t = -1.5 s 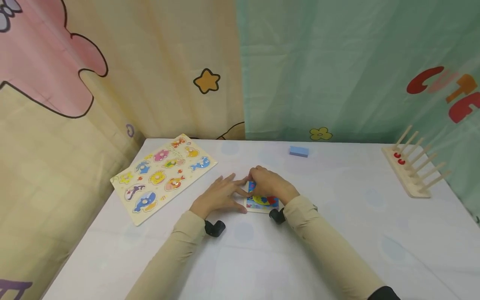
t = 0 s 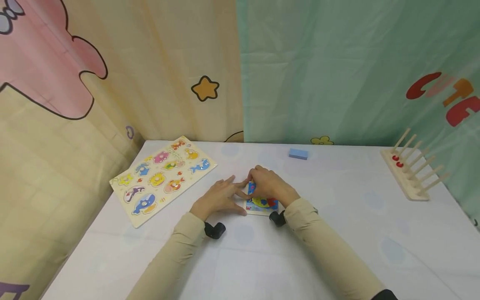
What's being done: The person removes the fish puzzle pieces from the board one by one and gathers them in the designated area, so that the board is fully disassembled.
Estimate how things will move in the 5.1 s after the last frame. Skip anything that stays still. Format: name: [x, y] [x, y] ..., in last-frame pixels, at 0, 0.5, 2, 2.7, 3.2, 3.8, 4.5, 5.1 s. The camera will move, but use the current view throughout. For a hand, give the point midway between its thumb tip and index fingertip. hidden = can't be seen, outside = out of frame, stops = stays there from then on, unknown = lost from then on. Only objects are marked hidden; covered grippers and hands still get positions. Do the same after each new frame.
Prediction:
blue corner puzzle piece: [252, 187] [253, 185] [273, 188] [292, 190] stops
right hand: [246, 191] [249, 186] [272, 186] [290, 187] [291, 189] [289, 187] [288, 188] [269, 185]

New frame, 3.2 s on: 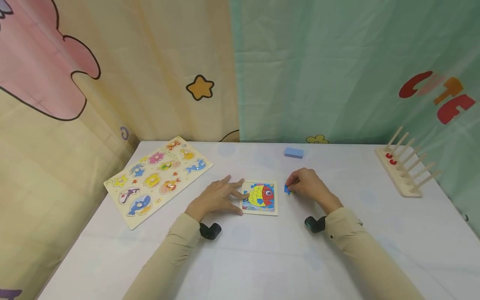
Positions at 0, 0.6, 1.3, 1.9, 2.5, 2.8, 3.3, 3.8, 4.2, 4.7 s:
blue and yellow edge puzzle piece: [259, 188] [259, 188] [259, 188] [259, 188] [259, 188] [258, 188] [259, 188] [258, 187] [258, 186] [270, 187]
right hand: [288, 188] [286, 186] [284, 187] [265, 184] [255, 189] [255, 189] [256, 187] [256, 187] [259, 185] [272, 185]

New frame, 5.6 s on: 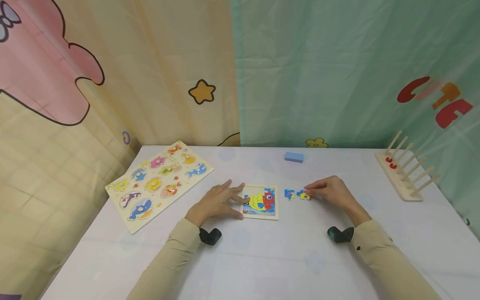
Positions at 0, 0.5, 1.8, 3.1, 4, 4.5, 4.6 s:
right hand: [305, 192] [304, 193] [283, 185] [266, 189] stops

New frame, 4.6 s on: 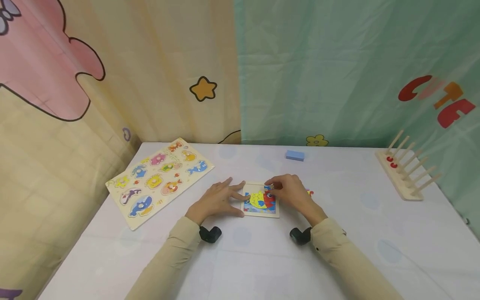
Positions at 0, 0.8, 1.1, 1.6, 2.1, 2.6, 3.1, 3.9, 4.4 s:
red and blue fish-eye puzzle piece: [269, 193] [271, 188] [285, 188] [312, 189] [319, 193] stops
right hand: [265, 190] [273, 189] [287, 188] [314, 190] [324, 194] [323, 194] [324, 190] [263, 193] [251, 199]

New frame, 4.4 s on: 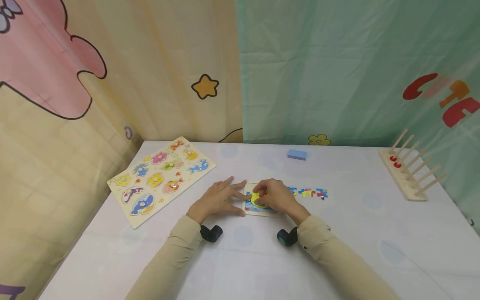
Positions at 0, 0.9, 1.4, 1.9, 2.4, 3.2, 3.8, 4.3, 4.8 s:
blue and yellow fish-tail puzzle piece: [251, 198] [251, 198] [251, 197] [252, 195] [271, 196] [293, 202] stops
left hand: [246, 208] [249, 198] stops
right hand: [253, 199] [253, 198] [252, 198] [253, 193] [273, 194] [296, 200] [295, 202] [295, 202] [293, 195]

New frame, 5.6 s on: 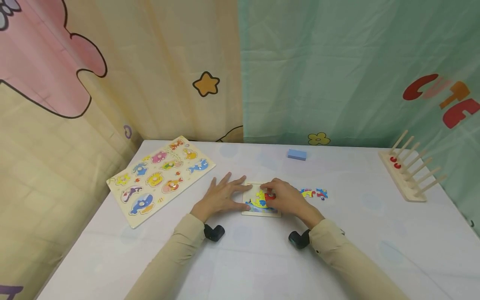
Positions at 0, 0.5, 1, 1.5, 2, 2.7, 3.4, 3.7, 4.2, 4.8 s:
yellow fish-body puzzle piece: [261, 198] [261, 198] [261, 198] [261, 197] [261, 198] [279, 196] [304, 200] [308, 201] stops
right hand: [262, 197] [262, 198] [262, 197] [260, 194] [261, 197] [281, 193] [308, 198] [312, 201] stops

